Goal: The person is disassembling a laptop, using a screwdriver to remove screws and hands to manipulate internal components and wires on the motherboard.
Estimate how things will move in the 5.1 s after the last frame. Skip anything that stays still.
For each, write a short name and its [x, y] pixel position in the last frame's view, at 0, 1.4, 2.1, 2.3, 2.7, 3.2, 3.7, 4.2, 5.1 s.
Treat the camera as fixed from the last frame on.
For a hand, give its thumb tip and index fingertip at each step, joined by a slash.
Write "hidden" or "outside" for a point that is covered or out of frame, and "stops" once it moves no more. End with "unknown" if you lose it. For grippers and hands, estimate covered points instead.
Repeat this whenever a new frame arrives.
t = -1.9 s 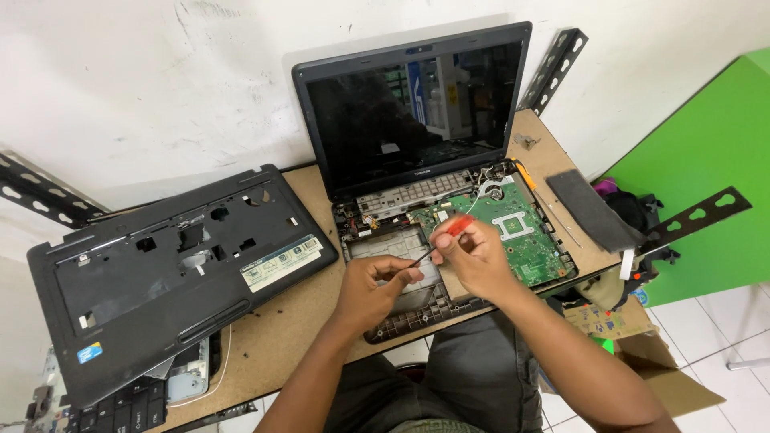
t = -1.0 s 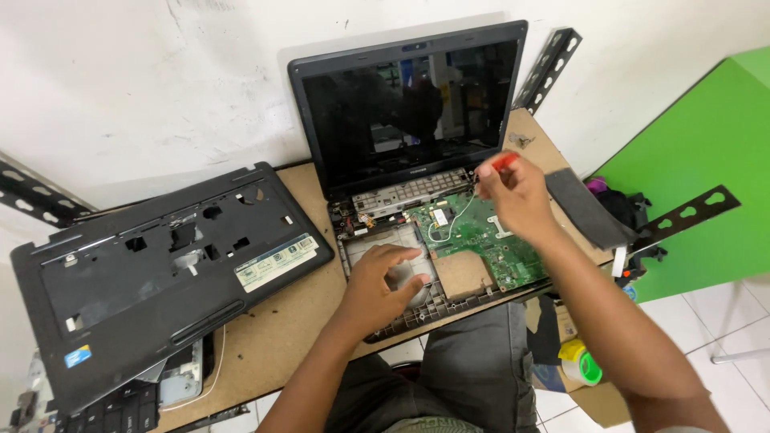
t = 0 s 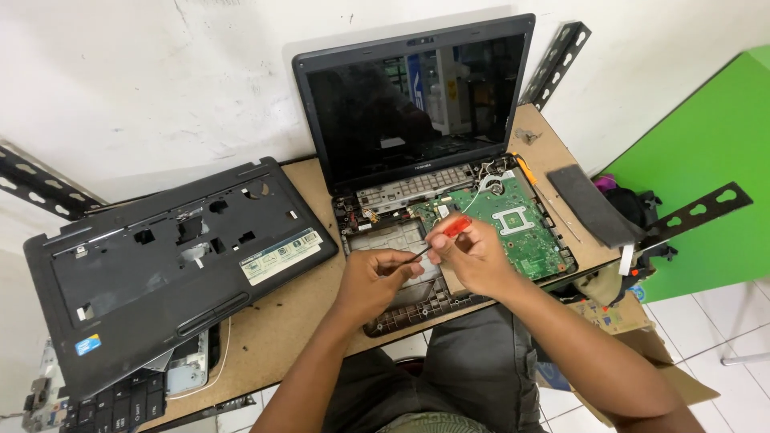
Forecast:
red-handled screwdriver: [450, 232] [453, 241] [462, 237] [461, 237] [458, 238] [509, 202] [478, 228] [466, 231] [486, 172]
left hand: [415, 265]/[418, 256] [416, 266]/[422, 260] [417, 262]/[419, 252] [417, 262]/[420, 254] [419, 262]/[423, 255] [421, 270]/[420, 244] [422, 264]/[425, 252] [419, 260]/[421, 256] [456, 306]/[445, 257]
right hand: [434, 235]/[428, 242] [432, 246]/[426, 248] [443, 238]/[435, 247] [441, 237]/[435, 243] [438, 239]/[433, 248] [489, 198]/[476, 205] [458, 228]/[448, 234] [446, 229]/[437, 236] [475, 179]/[476, 177]

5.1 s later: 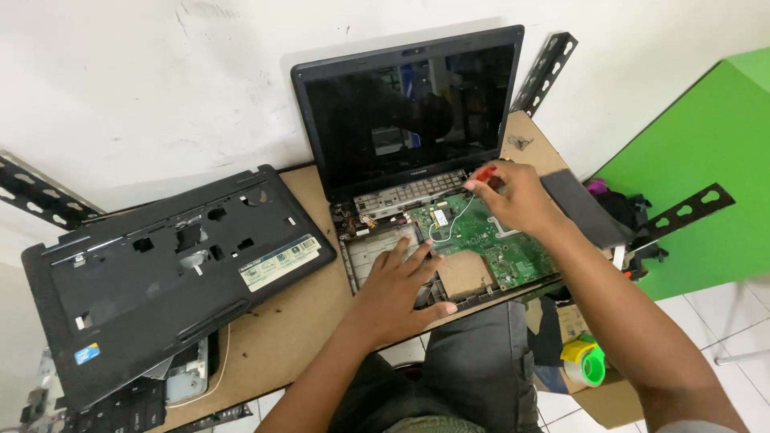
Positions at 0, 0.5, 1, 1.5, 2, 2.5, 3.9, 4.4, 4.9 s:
red-handled screwdriver: [481, 178] [482, 169] [481, 169] [476, 171] [474, 164] [478, 160] [471, 168] [477, 159] [479, 159]
left hand: [455, 309]/[442, 262] [452, 304]/[439, 261] [451, 304]/[440, 261] [451, 303]/[439, 261] [486, 165]/[477, 143] [486, 155]/[480, 152] [492, 164]/[479, 153] [489, 160]/[477, 150] [486, 160]/[481, 156]

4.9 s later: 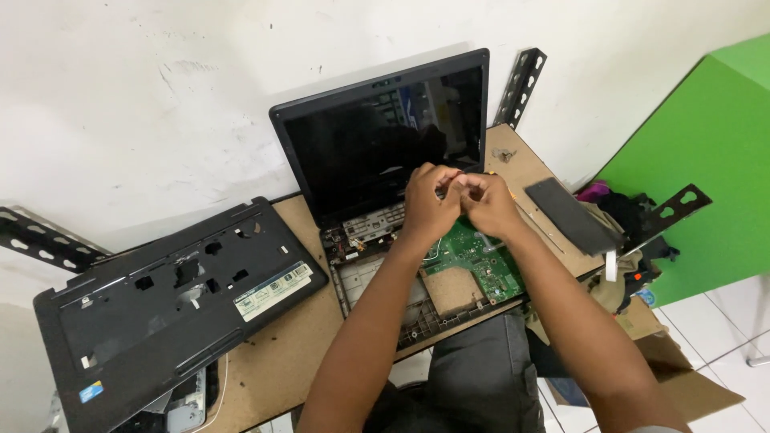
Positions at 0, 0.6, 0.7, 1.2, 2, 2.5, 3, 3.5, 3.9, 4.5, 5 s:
right hand: [458, 194]/[452, 198] [450, 195]/[455, 203] [444, 197]/[454, 200] [441, 195]/[451, 198] [437, 191]/[444, 194] [457, 189]/[461, 193] [446, 196]/[449, 196] [459, 197]/[453, 195] [455, 194]/[456, 185] [454, 198]/[455, 184] [444, 197]/[453, 192]

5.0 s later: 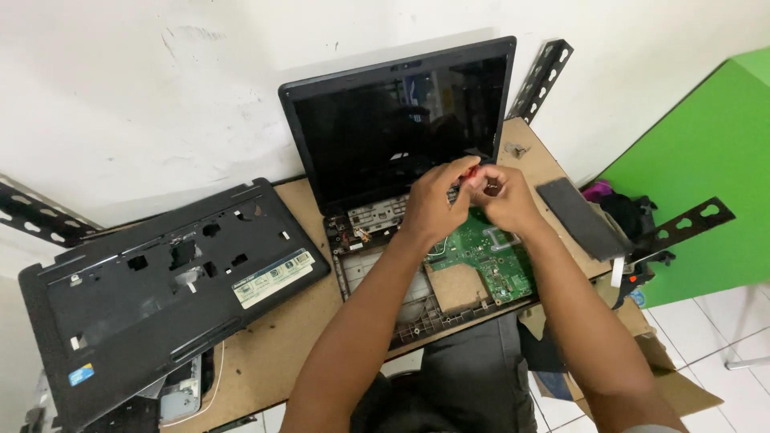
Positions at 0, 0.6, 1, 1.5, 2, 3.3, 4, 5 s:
red-handled screwdriver: [469, 176] [474, 177] [468, 178] [466, 177] [473, 178] [451, 182] [419, 194] [418, 201]
left hand: [472, 183]/[477, 161] [466, 183]/[478, 162] [476, 183]/[477, 163] [475, 183]/[471, 166] [453, 201]/[458, 192] [430, 229]/[431, 229] [406, 230]/[407, 232] [403, 235]/[404, 228]
right hand: [457, 189]/[466, 184] [462, 193]/[468, 191] [467, 190]/[473, 193] [464, 189]/[464, 175] [465, 195]/[465, 178] [441, 206]/[436, 184] [412, 213]/[409, 200] [412, 219]/[413, 212]

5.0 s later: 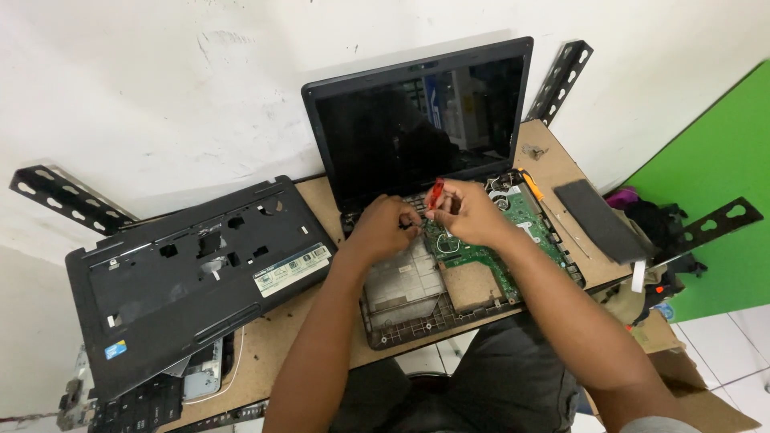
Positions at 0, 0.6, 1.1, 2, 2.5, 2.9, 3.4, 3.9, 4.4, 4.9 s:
left hand: [418, 231]/[419, 225] [417, 229]/[417, 227] [432, 190]/[428, 165] [438, 189]/[432, 186] [433, 187]/[430, 187] [438, 188]/[435, 187] [427, 186]/[428, 183] [423, 182]/[425, 174] stops

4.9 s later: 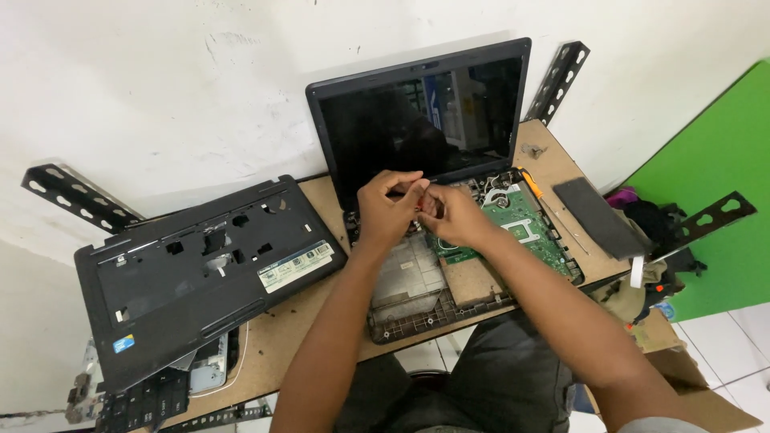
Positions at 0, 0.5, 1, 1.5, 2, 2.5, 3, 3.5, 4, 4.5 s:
left hand: [422, 179]/[421, 169] [411, 185]/[419, 178] [418, 187]/[408, 193] [422, 194]/[420, 183] [426, 190]/[424, 181] [421, 194]/[424, 176] [414, 219]/[417, 213] [420, 228]/[418, 228] [421, 229]/[419, 226] [421, 205]/[427, 179]

